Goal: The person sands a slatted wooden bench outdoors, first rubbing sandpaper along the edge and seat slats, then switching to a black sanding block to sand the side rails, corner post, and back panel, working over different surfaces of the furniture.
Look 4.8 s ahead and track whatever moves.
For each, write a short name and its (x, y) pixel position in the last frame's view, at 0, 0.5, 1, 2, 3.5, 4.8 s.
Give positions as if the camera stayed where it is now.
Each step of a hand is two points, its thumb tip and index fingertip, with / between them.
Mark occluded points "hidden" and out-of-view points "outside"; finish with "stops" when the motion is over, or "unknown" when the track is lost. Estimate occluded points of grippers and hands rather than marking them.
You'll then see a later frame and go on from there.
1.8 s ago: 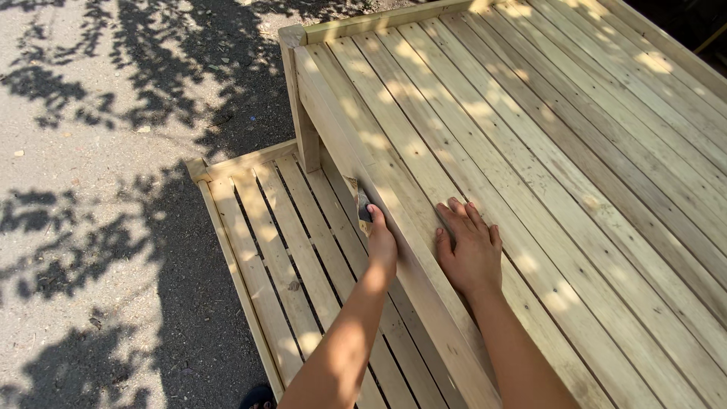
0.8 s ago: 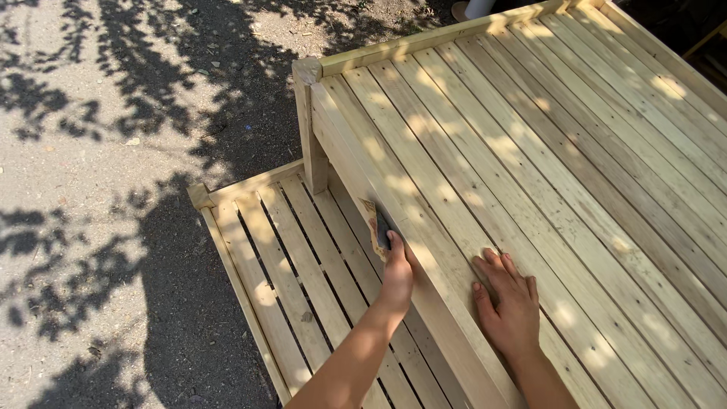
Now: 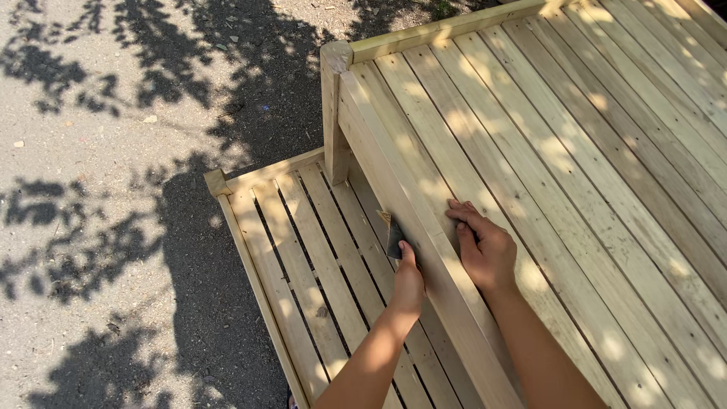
yellow-backed black sandpaper sheet: (393, 236) (399, 249) (396, 217) (415, 239) (361, 154) (361, 180)
left hand: (405, 241)/(428, 244) (411, 258)/(432, 261) (405, 226)/(407, 215) (429, 245)/(412, 216) (372, 159)/(396, 166) (368, 186)/(381, 198)
right hand: (464, 225)/(450, 211) (459, 222)/(449, 210) (458, 223)/(446, 210) (466, 239)/(452, 223) (434, 179)/(423, 160) (425, 171)/(416, 155)

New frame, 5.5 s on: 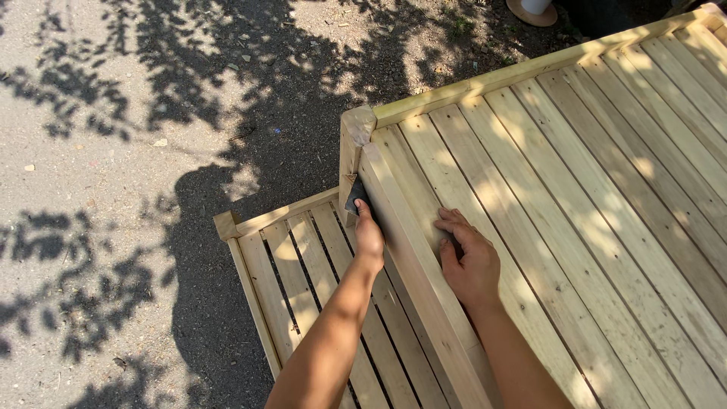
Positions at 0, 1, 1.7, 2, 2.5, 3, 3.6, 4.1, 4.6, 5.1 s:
yellow-backed black sandpaper sheet: (356, 198) (392, 238) (364, 196) (389, 261) (378, 238) (377, 244) (352, 193) (370, 175) (359, 174) (409, 283)
left hand: (359, 201)/(379, 204) (395, 239)/(392, 213) (370, 202)/(379, 203) (387, 259)/(392, 244) (375, 240)/(383, 229) (376, 241)/(385, 238) (363, 196)/(374, 201) (397, 187)/(390, 164) (390, 196)/(388, 172) (433, 321)/(440, 284)
right hand: (446, 242)/(437, 224) (447, 244)/(437, 224) (445, 242)/(438, 222) (445, 243)/(439, 224) (443, 246)/(437, 226) (444, 247)/(439, 227) (444, 246)/(437, 227) (443, 245)/(436, 228) (456, 252)/(438, 227) (516, 289)/(515, 271)

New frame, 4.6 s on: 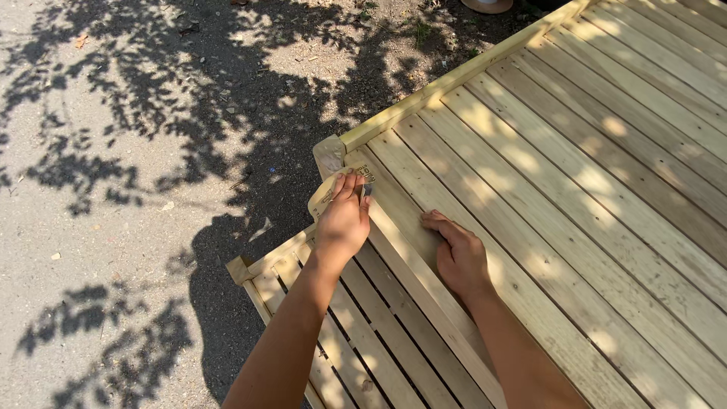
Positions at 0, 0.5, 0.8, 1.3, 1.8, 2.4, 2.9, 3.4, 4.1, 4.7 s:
yellow-backed black sandpaper sheet: (342, 191) (410, 281) outside outside outside outside outside hidden hidden hidden
left hand: (375, 203)/(368, 182) (440, 312)/(439, 275) outside outside outside outside unknown
right hand: (448, 242)/(425, 222) (510, 264)/(506, 247) outside outside outside unknown

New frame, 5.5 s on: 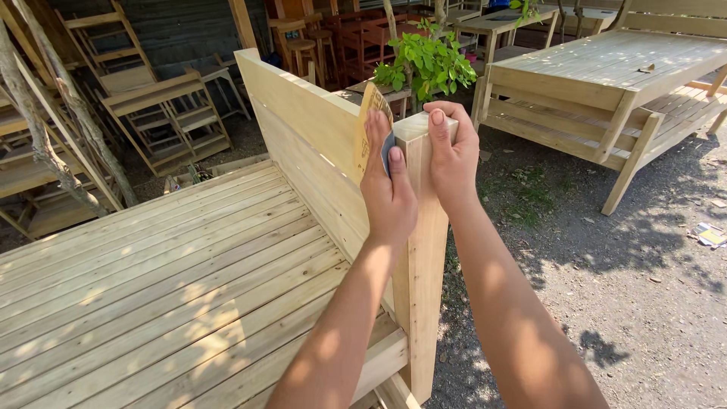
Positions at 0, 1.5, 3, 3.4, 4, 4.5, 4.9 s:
yellow-backed black sandpaper sheet: (374, 131) (381, 144) (388, 141) (399, 219) (402, 286) (389, 217) (392, 202)
left hand: (395, 165)/(383, 134) (405, 177)/(391, 146) (417, 179)/(397, 146) (432, 239)/(413, 202) (423, 303)/(410, 271) (413, 243)/(397, 214) (418, 238)/(399, 210)
right hand: (436, 111)/(429, 108) (455, 121)/(439, 125) (470, 154)/(440, 156) (464, 184)/(443, 202) (461, 187)/(439, 199) (463, 186)/(439, 196) (460, 180)/(433, 188)

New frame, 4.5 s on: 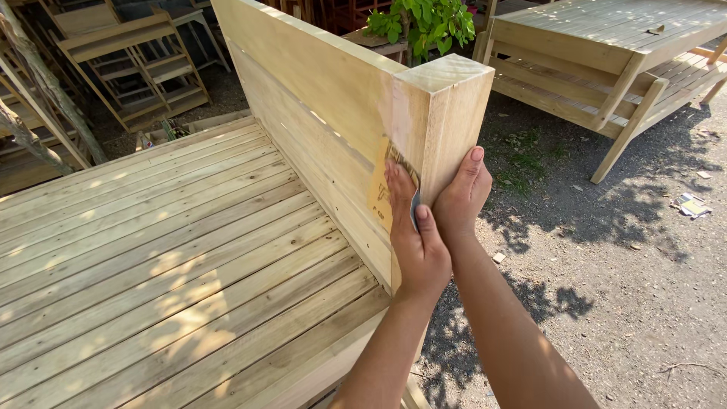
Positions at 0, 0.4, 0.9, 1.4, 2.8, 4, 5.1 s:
yellow-backed black sandpaper sheet: (393, 184) (397, 167) (395, 247) (389, 262) (396, 292) (404, 294) (463, 226)
left hand: (419, 216)/(401, 181) (426, 210)/(405, 177) (411, 252)/(394, 226) (402, 269)/(404, 262) (408, 294)/(394, 273) (415, 307)/(418, 296) (361, 335)/(345, 312)
right hand: (481, 151)/(447, 161) (477, 144)/(442, 151) (461, 191)/(434, 189) (461, 212)/(432, 219) (469, 220)/(440, 220) (482, 246)/(480, 237) (459, 302)/(440, 286)

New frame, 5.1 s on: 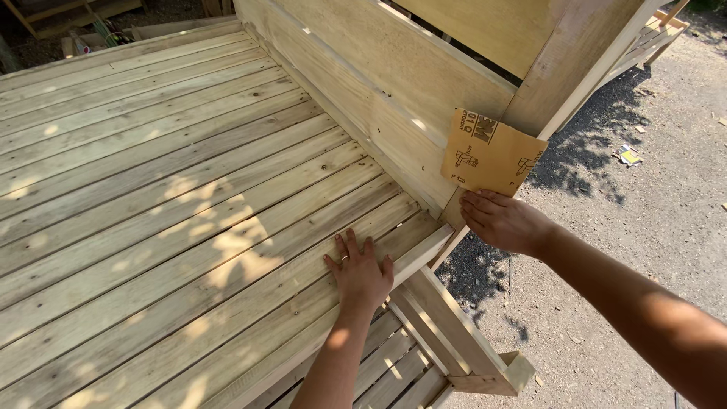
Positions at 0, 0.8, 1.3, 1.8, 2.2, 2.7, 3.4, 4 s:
yellow-backed black sandpaper sheet: (491, 155) (462, 156) (447, 212) (456, 219) (481, 185) (473, 191) (454, 217) (495, 179)
left hand: (385, 259)/(364, 239) (465, 188)/(437, 162) (388, 234)/(375, 210) (358, 266)/(340, 241) (383, 263)/(367, 234) (380, 261)/(364, 236) (378, 263)/(362, 237) (375, 266)/(364, 240)
right hand: (479, 227)/(461, 212) (504, 192)/(462, 170) (450, 223)/(437, 198) (461, 233)/(444, 206) (475, 218)/(462, 192) (475, 223)/(461, 193) (470, 225)/(449, 204) (499, 196)/(481, 178)

